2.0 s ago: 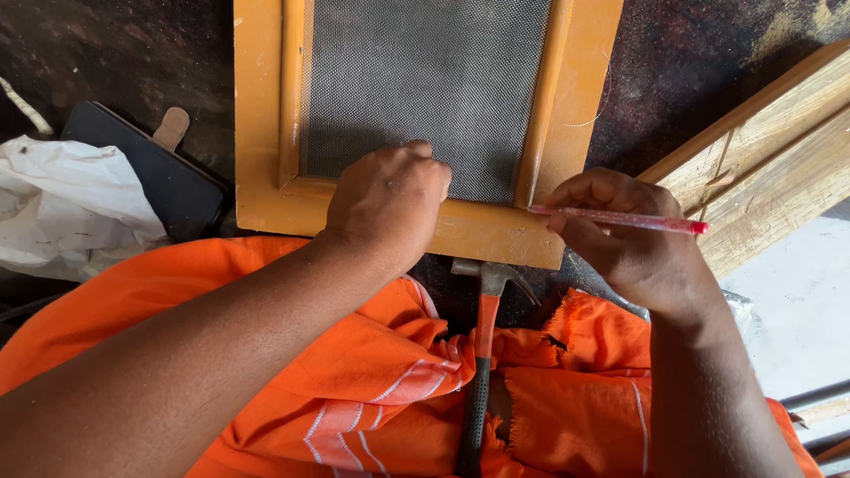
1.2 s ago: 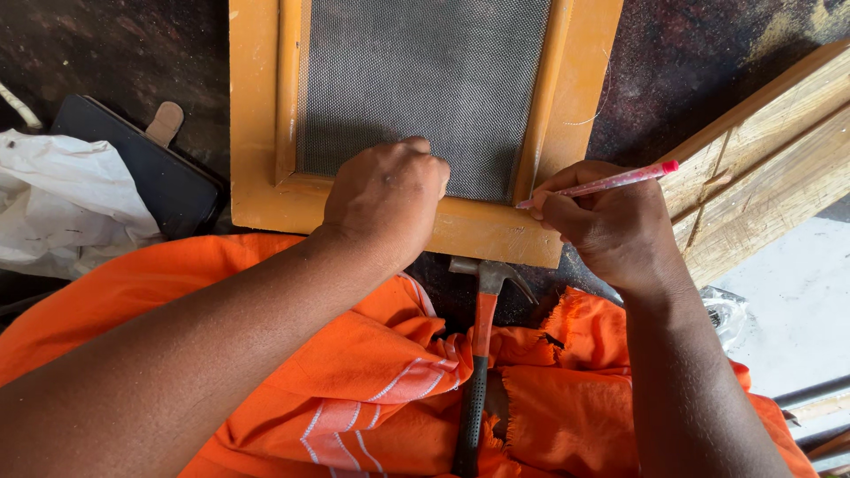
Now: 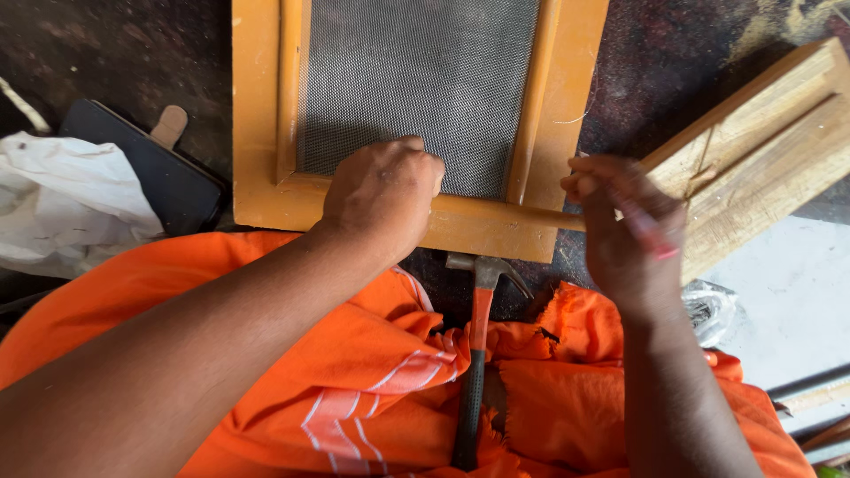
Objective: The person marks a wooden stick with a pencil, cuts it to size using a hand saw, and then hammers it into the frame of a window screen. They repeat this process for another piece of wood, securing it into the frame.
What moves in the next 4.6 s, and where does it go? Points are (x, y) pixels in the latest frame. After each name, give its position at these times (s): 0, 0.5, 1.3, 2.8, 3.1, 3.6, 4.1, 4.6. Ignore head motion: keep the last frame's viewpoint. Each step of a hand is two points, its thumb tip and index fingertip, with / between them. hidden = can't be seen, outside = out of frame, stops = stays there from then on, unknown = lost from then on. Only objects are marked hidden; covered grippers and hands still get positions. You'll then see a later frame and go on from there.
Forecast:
red and white pen: (634, 215) (655, 354) outside outside outside outside outside (843, 369)
thin wooden beading stick: (471, 208) (568, 301) outside outside outside outside outside (768, 233)
left hand: (406, 185)/(413, 195) (531, 329)/(546, 266) outside outside outside outside outside (706, 276)/(693, 241)
right hand: (580, 174)/(569, 163) (652, 347)/(664, 337) outside outside outside outside outside outside

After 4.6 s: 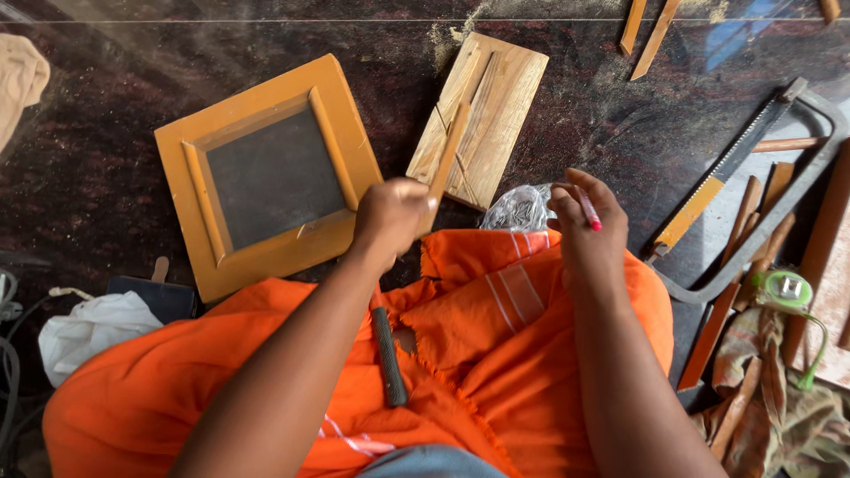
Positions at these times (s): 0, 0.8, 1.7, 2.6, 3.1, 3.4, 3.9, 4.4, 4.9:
red and white pen: (587, 208) (570, 210) (588, 201) (584, 143) stops
thin wooden beading stick: (445, 166) (434, 175) (444, 145) (458, 139) (463, 147) (459, 134) (453, 120) (455, 118) (464, 127)
hacksaw with yellow blade: (749, 194) (749, 194) (749, 194) (756, 195) (755, 207) (780, 176) (521, 108) (509, 111) (470, 125)
left hand: (433, 200)/(427, 191) (414, 205)/(417, 204) (430, 175)/(435, 167) (465, 205)/(448, 160) (467, 214)/(451, 167) (456, 189)/(448, 155) (449, 180)/(442, 143) (430, 170)/(443, 141) (453, 175)/(454, 148)
right hand: (559, 188)/(568, 168) (537, 187)/(542, 173) (571, 182)/(603, 141) (696, 286)/(762, 298) (760, 280)/(753, 282) (823, 230)/(806, 228) (559, 160)/(543, 150) (544, 174)/(530, 161) (499, 188)/(496, 173)

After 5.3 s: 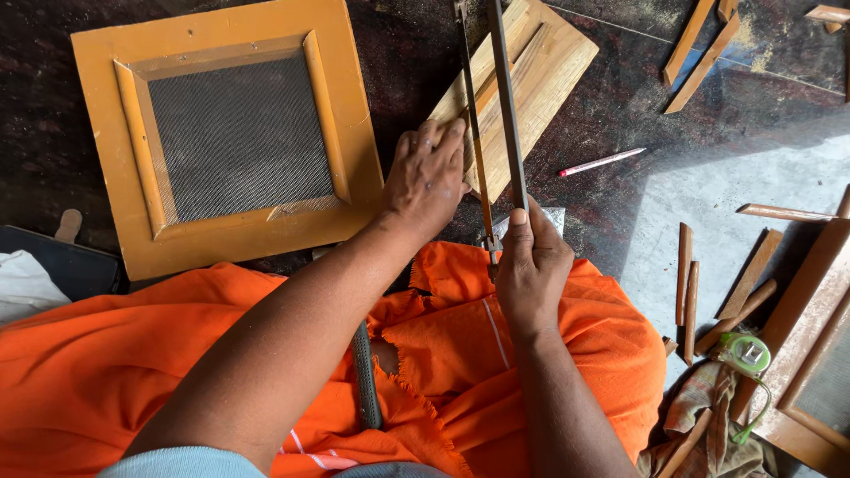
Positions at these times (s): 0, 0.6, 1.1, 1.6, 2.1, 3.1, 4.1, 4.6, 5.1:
hacksaw with yellow blade: (494, 122) (502, 115) (493, 109) (475, 108) (472, 103) (473, 107) (489, 120) (486, 113) (481, 121)
left hand: (463, 184)/(454, 134) (466, 122)/(458, 122) (460, 121)/(454, 120) (459, 118)/(451, 117) (460, 123)/(449, 124) (461, 130)/(448, 133) (448, 163)/(464, 127) (440, 169)/(464, 132) (439, 168)/(462, 130)
right hand: (517, 210)/(511, 191) (517, 209)/(517, 188) (510, 207)/(506, 190) (504, 203)/(501, 194) (510, 191)/(499, 189) (508, 196)/(502, 211) (522, 220)/(513, 213) (523, 220)/(515, 217) (515, 222)/(513, 213)

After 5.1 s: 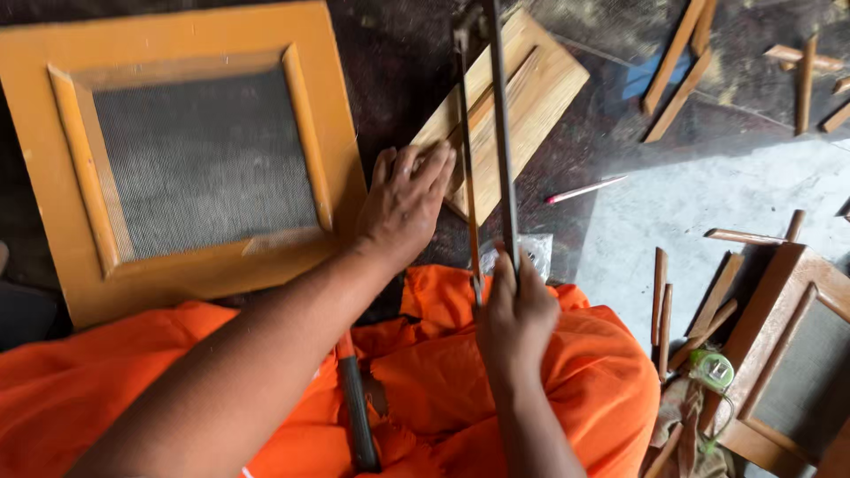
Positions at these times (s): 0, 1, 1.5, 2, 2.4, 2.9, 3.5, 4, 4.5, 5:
thin wooden beading stick: (473, 121) (482, 122) (474, 89) (476, 94) (479, 87) (470, 93) (485, 98) (482, 93) stops
hacksaw with yellow blade: (486, 157) (496, 153) (494, 145) (494, 155) (496, 144) (484, 139) (496, 107) (494, 81) stops
wooden miter block: (501, 117) (501, 117) (501, 117) (504, 90) (507, 82) (495, 90) (510, 92) stops
left hand: (420, 185)/(447, 148) (425, 179)/(455, 145) (438, 146)/(454, 110) (451, 123)/(451, 104) (446, 125)/(450, 105) (444, 117)/(452, 99) (448, 128)/(457, 110) (453, 128)/(460, 109) (454, 124)/(461, 103) (454, 119)/(463, 102)
right hand: (506, 258)/(502, 245) (509, 254)/(504, 244) (516, 247)/(510, 237) (511, 260)/(504, 248) (514, 251)/(511, 238) (500, 213)/(498, 210) (507, 183)/(504, 181) (509, 171)/(500, 165) (510, 170)/(499, 169) (511, 171)/(506, 161)

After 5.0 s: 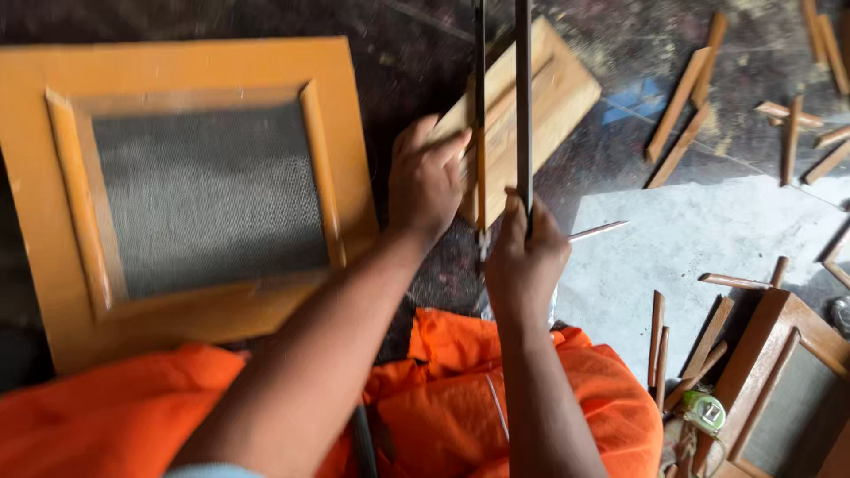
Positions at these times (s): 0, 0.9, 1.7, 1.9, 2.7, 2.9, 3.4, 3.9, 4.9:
thin wooden beading stick: (489, 121) (494, 135) (501, 151) (508, 143) (503, 140) (504, 138) (500, 149) (490, 157) (473, 163)
hacksaw with yellow blade: (502, 113) (510, 168) (531, 185) (540, 181) (531, 173) (533, 180) (540, 191) (543, 194) (499, 204)
wooden miter block: (511, 119) (519, 136) (513, 138) (517, 134) (511, 134) stops
left hand: (456, 150)/(465, 133) (461, 162)/(470, 144) (487, 169)/(485, 151) (488, 166)/(487, 153) (490, 172)/(486, 159) (491, 172)/(485, 162) (489, 173)/(489, 150) (474, 184)/(474, 167) (460, 189)/(456, 176)
right hand: (518, 205)/(511, 194) (509, 279)/(506, 260) (541, 290)/(540, 268) (547, 293)/(559, 258) (546, 282)/(557, 251) (555, 290)/(564, 261) (566, 286)/(574, 258) (568, 309)/(576, 278) (518, 314)/(528, 283)

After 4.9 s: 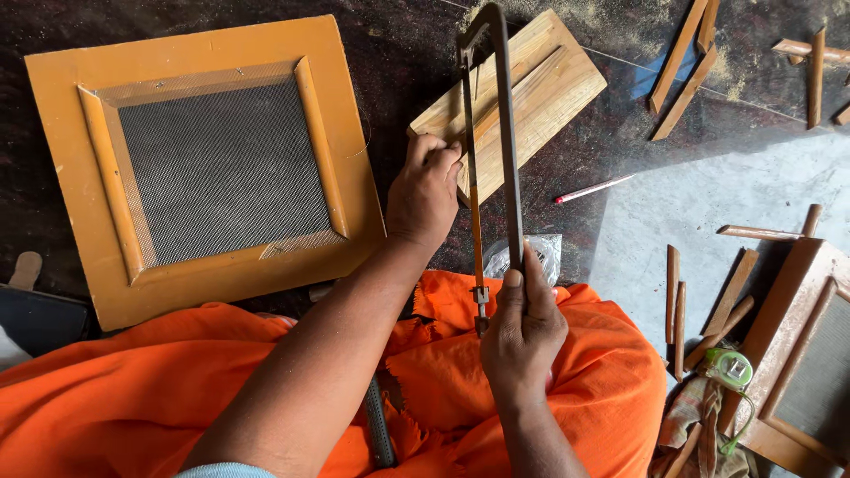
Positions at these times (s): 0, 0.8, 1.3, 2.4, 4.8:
thin wooden beading stick: (471, 137) (461, 132) (463, 127) (476, 109) (311, 248)
hacksaw with yellow blade: (493, 170) (475, 141) (479, 152) (491, 93) (688, 251)
wooden miter block: (509, 106) (496, 102) (497, 99) (513, 85) (505, 125)
left hand: (460, 163)/(456, 150) (450, 153)/(450, 141) (447, 152)/(451, 131) (446, 154)/(456, 122) (300, 256)/(296, 233)
right hand: (515, 274)/(525, 245) (495, 245)/(504, 213) (498, 267)/(508, 235) (502, 204)/(514, 176) (735, 277)/(734, 273)

